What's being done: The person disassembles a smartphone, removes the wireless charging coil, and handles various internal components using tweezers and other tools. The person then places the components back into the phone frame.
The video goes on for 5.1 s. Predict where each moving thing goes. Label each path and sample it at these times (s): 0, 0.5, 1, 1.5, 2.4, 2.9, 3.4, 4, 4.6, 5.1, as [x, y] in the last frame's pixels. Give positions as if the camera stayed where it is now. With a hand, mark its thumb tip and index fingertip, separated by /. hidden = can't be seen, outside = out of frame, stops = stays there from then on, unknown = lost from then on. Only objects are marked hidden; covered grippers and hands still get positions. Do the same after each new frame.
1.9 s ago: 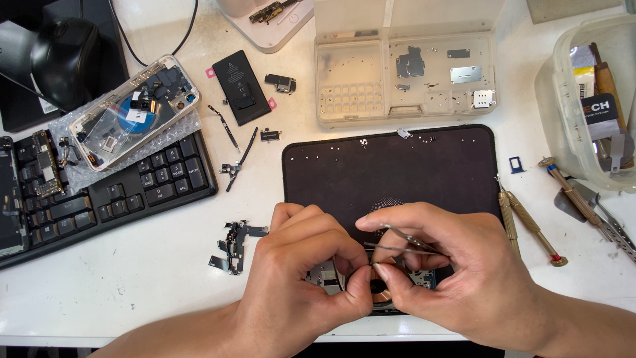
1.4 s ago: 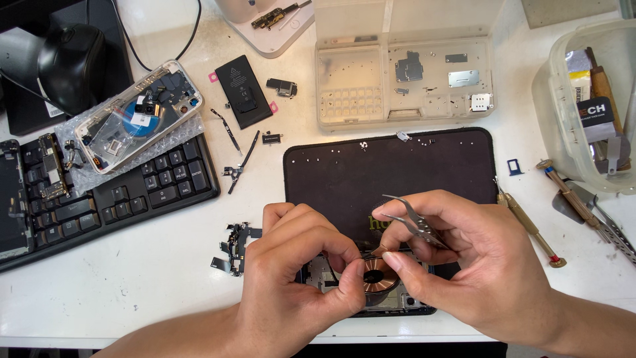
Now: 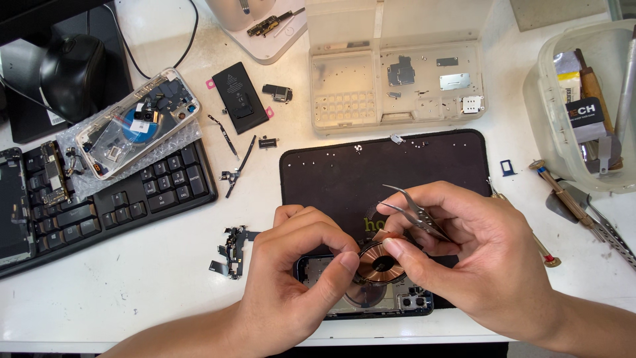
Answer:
curved metal tweezers: [422, 217] [421, 215] [419, 214] [417, 221] [459, 263] [452, 268] [454, 278] [459, 260] [458, 230] [458, 239]
left hand: [354, 259]/[351, 262] [354, 263]/[352, 264] [358, 260]/[356, 265] [368, 261]/[359, 261] [360, 256]/[357, 258] [360, 257]/[355, 262] [355, 257]/[353, 261] [356, 256]/[354, 259] [365, 258]/[363, 254] [364, 250]/[363, 245]
right hand: [394, 251]/[388, 207] [396, 250]/[388, 209] [396, 250]/[386, 212] [389, 250]/[380, 213] [399, 237]/[393, 217] [391, 240]/[391, 222] [389, 246]/[389, 227] [391, 246]/[388, 217] [394, 242]/[385, 208] [390, 242]/[385, 206]

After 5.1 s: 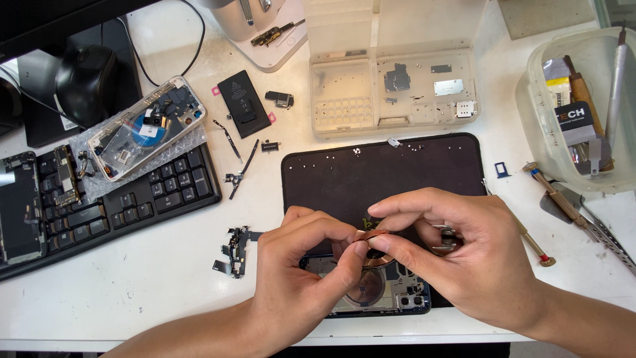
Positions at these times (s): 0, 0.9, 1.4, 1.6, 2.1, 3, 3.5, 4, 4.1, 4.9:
copper wireless charging coil with black backing: [374, 251] [367, 251] [367, 251] [364, 253] [363, 255] [356, 253] [356, 250] stops
curved metal tweezers: [449, 238] [436, 258] [428, 286] [425, 297] [423, 298] [427, 281] [429, 274] [427, 280] [429, 275] [434, 260]
left hand: [360, 249]/[359, 244] [353, 249]/[350, 243] [352, 249]/[351, 243] [352, 247]/[351, 243] [354, 249]/[350, 246] [344, 245]/[340, 244] stops
right hand: [385, 241]/[379, 207] [381, 247]/[377, 227] [381, 248]/[378, 233] [386, 256]/[376, 236] [382, 257]/[375, 244] [372, 249]/[375, 229] [375, 246]/[376, 228] [371, 247]/[378, 224] [372, 246]/[375, 223] [379, 244]/[376, 227]

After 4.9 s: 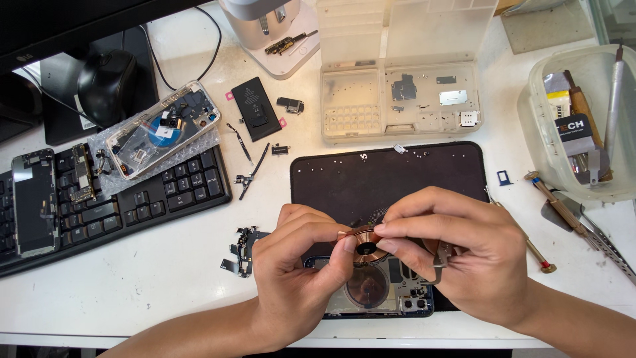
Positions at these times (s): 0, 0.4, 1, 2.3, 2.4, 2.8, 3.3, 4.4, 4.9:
copper wireless charging coil with black backing: [366, 247] [366, 246] [367, 247] [368, 257] [368, 258] [371, 256] [377, 251] [379, 238] [384, 232]
curved metal tweezers: [440, 259] [437, 249] [423, 285] [440, 230] [440, 234] [445, 218] [457, 214] [471, 204] [479, 200]
left hand: [353, 240]/[349, 239] [353, 240]/[350, 236] [355, 242]/[356, 235] [358, 246]/[352, 246] [358, 245]/[352, 246] [356, 242]/[354, 241] [356, 253]/[356, 252] [360, 242]/[353, 257] [365, 242]/[364, 244]
right hand: [387, 243]/[384, 226] [387, 243]/[382, 227] [389, 246]/[383, 229] [395, 248]/[381, 241] [394, 249]/[382, 241] [395, 247]/[381, 188] [398, 240]/[390, 178] [406, 227]/[401, 171] [411, 218]/[411, 161]

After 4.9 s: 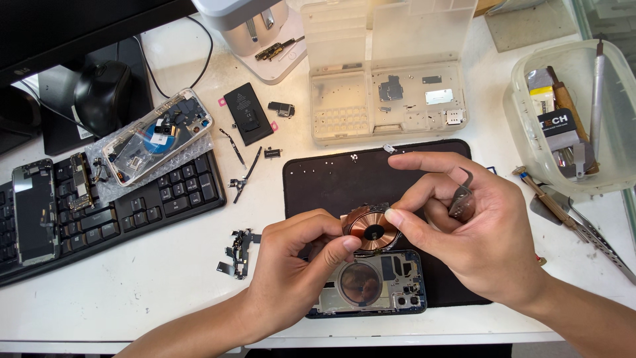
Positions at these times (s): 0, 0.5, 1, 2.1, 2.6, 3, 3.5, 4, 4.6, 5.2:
copper wireless charging coil with black backing: [373, 232] [372, 233] [366, 241] [368, 248] [366, 251] [362, 257] [363, 259] [361, 257] [367, 264] [364, 253]
curved metal tweezers: [461, 198] [460, 199] [435, 209] [435, 216] [438, 217] [429, 223] [432, 226] [433, 228] [434, 230] [429, 218]
left hand: [355, 242]/[355, 245] [346, 240]/[348, 237] [344, 246]/[338, 247] [355, 247]/[352, 245] [349, 246]/[351, 244] [350, 252]/[343, 251] [355, 246]/[353, 248] [348, 246]/[344, 252] [352, 260]/[350, 260] [346, 246]/[342, 255]
right hand: [397, 218]/[396, 162] [397, 221]/[396, 163] [391, 234]/[380, 187] [388, 241]/[379, 189] [389, 244]/[381, 189] [385, 249]/[375, 195] [383, 248]/[373, 191] [390, 249]/[377, 204] [388, 252]/[373, 193] [388, 246]/[370, 202]

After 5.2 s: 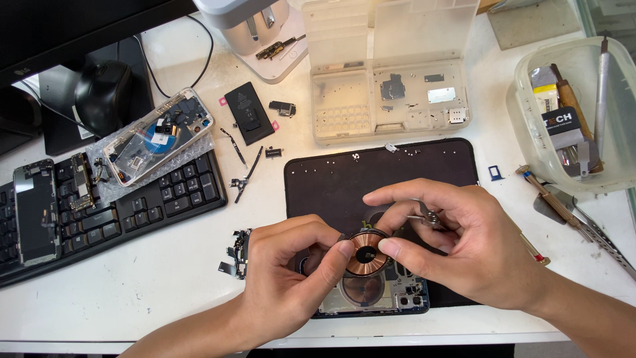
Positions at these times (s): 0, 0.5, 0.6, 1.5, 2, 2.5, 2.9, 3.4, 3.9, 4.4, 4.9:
copper wireless charging coil with black backing: [366, 254] [362, 249] [364, 251] [361, 260] [362, 261] [359, 258] [357, 257] [361, 259] [366, 244] [365, 250] [348, 228]
curved metal tweezers: [431, 218] [436, 218] [436, 219] [413, 228] [430, 228] [429, 227] [426, 230] [430, 241] [441, 219] [434, 219] [432, 205]
left hand: [347, 246]/[344, 255] [345, 243]/[345, 249] [346, 244]/[345, 250] [349, 251]/[346, 252] [348, 249]/[347, 252] [345, 244]/[344, 250] [342, 241]/[342, 248] [347, 245]/[343, 248] [347, 244]/[349, 245] [342, 246]/[344, 251] [326, 231]/[329, 235]
right hand: [389, 246]/[371, 202] [393, 240]/[377, 199] [394, 241]/[375, 194] [380, 250]/[384, 250] [383, 251]/[381, 247] [384, 248]/[383, 246] [385, 252]/[386, 253] [388, 251]/[383, 249] [394, 239]/[390, 237] [397, 244]/[393, 247] [404, 229]/[386, 226]

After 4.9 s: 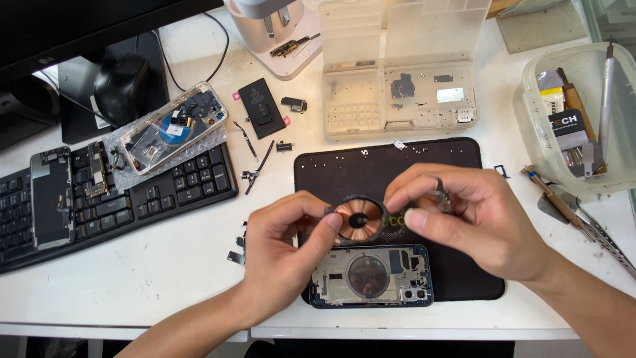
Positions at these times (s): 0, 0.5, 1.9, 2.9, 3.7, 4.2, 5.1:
copper wireless charging coil with black backing: [358, 220] [165, 205] [192, 238] stops
curved metal tweezers: [442, 199] [443, 169] [505, 214] [486, 257] [479, 239] [478, 238] [469, 246]
white phone housing with blue sticker: [174, 128] [174, 128] [174, 128] [174, 128] [165, 124] [163, 128] outside
left hand: [336, 221]/[339, 226] [156, 220]/[149, 223] [354, 311]/[346, 239] [363, 313]/[349, 245] [181, 160]/[137, 92] [185, 163]/[135, 91] outside/[256, 303]
right hand: [414, 221]/[396, 218] [420, 190]/[403, 182] [480, 215]/[478, 188] [480, 259]/[485, 240] [475, 242]/[477, 226] [474, 244]/[477, 227] [468, 252]/[471, 231]

